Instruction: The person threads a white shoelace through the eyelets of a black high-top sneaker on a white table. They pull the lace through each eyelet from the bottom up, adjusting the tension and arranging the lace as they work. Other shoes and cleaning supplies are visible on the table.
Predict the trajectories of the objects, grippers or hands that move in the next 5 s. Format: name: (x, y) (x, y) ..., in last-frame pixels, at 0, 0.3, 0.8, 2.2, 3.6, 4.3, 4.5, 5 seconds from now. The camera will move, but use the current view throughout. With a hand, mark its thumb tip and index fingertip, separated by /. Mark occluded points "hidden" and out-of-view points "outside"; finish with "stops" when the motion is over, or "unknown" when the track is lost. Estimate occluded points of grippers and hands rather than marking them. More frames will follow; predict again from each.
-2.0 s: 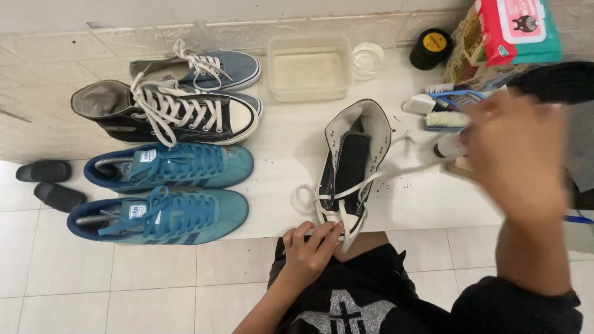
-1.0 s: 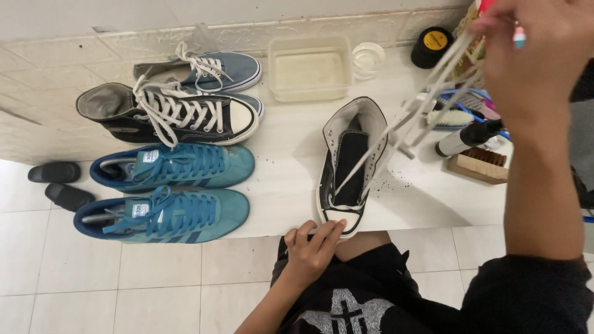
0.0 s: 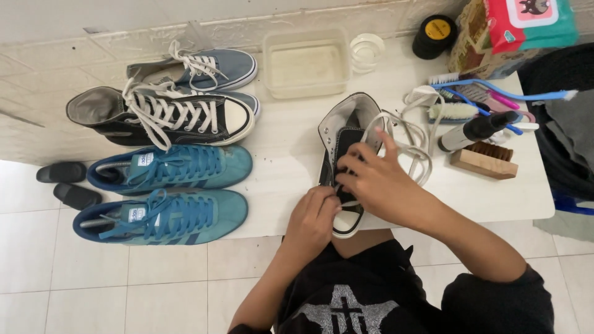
white shoelace: (408, 144) (409, 144) (410, 145) (418, 132) (419, 143) (417, 145) (416, 143) (420, 132)
left hand: (340, 204)/(337, 205) (332, 207)/(331, 208) (318, 202)/(333, 196) (347, 211)/(347, 219) (334, 204)/(336, 192) (326, 204)/(333, 191) (323, 193)/(342, 181) (322, 198)/(334, 197)
right hand: (344, 185)/(343, 181) (340, 186)/(339, 183) (336, 184)/(340, 184) (358, 184)/(365, 173) (347, 183)/(346, 181) (339, 190)/(345, 190) (346, 186)/(353, 185) (352, 182)/(357, 174)

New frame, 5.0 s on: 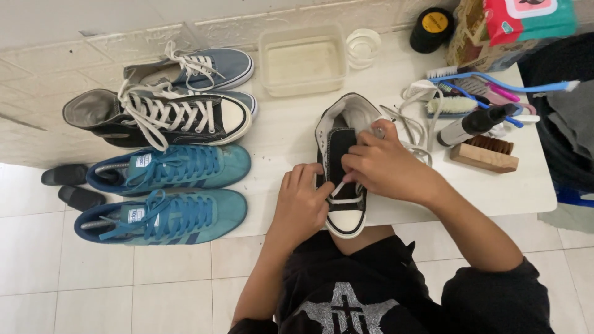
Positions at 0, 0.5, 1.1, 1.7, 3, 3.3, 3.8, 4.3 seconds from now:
white shoelace: (414, 125) (412, 122) (416, 121) (362, 141) (360, 129) (361, 131) (364, 140) (363, 147)
left hand: (317, 194)/(329, 193) (351, 202)/(347, 204) (343, 191)/(343, 183) (325, 185)/(325, 191) (351, 187)/(342, 191) (345, 178)/(342, 184) (353, 170)/(357, 180) (358, 166)/(366, 171)
right hand: (347, 178)/(352, 169) (360, 181)/(358, 171) (343, 173)/(338, 162) (377, 137)/(378, 106) (368, 172)/(352, 171) (371, 179)/(358, 173) (355, 183)/(350, 178) (349, 186)/(349, 192)

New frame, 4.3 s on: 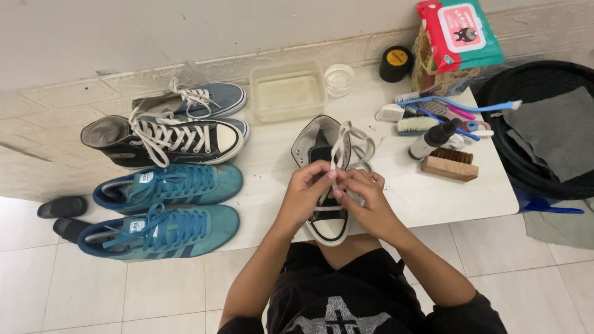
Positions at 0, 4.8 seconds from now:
black high-top sneaker, partly laced: (325, 174) (329, 153)
left hand: (339, 171)/(347, 175) (348, 212)/(329, 186)

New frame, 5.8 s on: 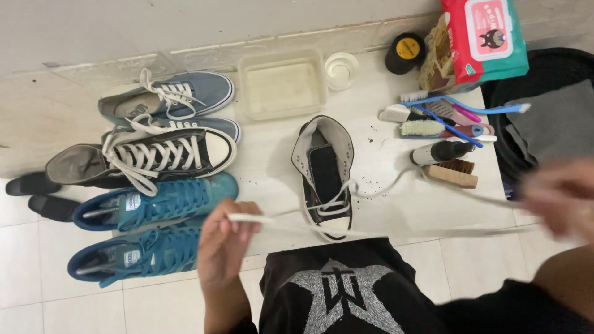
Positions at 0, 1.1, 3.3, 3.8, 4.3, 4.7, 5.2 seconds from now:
white shoelace: (355, 193) (334, 210) hidden hidden (333, 209) (333, 208) (339, 205)
left hand: (233, 223)/(240, 231) (324, 208)/(320, 214) unknown
right hand: (497, 197)/(490, 192) (340, 203)/(348, 206) unknown

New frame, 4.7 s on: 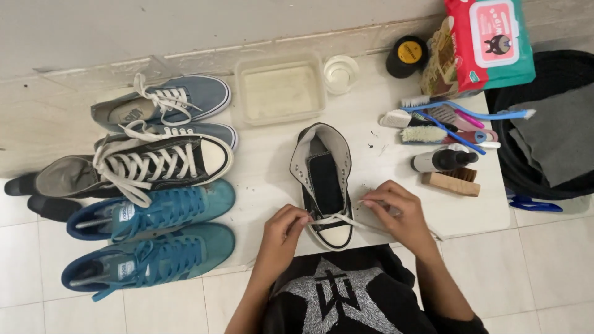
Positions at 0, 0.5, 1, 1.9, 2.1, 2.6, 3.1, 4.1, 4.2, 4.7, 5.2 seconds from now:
white shoelace: (332, 219) (339, 217) (360, 212) (348, 217) stops
left hand: (307, 217)/(312, 223) (329, 215)/(328, 209) (358, 213)/(364, 205) (337, 197)/(340, 197) (340, 198)/(344, 196) (336, 199)/(342, 200) stops
right hand: (367, 205)/(361, 199) (357, 207)/(355, 203) (362, 216)/(362, 209) (355, 201)/(354, 200) (353, 201)/(353, 197) (351, 202)/(349, 200) (349, 205)/(346, 201) (349, 199)/(347, 202) (349, 200)/(347, 203) (348, 201)/(345, 201) (349, 202)/(349, 198)

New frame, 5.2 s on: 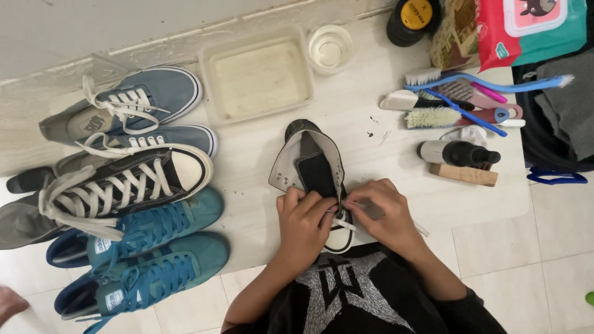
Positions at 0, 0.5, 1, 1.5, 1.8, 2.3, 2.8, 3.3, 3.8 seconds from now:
white shoelace: (343, 223) (350, 222) (352, 223) (347, 220) (346, 222) (345, 223) (346, 223) (326, 230) (310, 226)
left hand: (333, 205)/(336, 203) (341, 211)/(348, 205) (346, 210)/(354, 212) (344, 205)/(347, 208) (334, 201)/(336, 201) (334, 203)/(336, 204) (334, 203)/(334, 207) (316, 222)/(317, 219) (292, 219)/(285, 199)
right hand: (346, 203)/(345, 201) (352, 210)/(356, 201) (353, 217)/(358, 207) (351, 208)/(348, 207) (350, 203)/(350, 203) (345, 205)/(345, 203) (344, 204)/(344, 205) (320, 210)/(317, 209) (322, 200)/(318, 207)

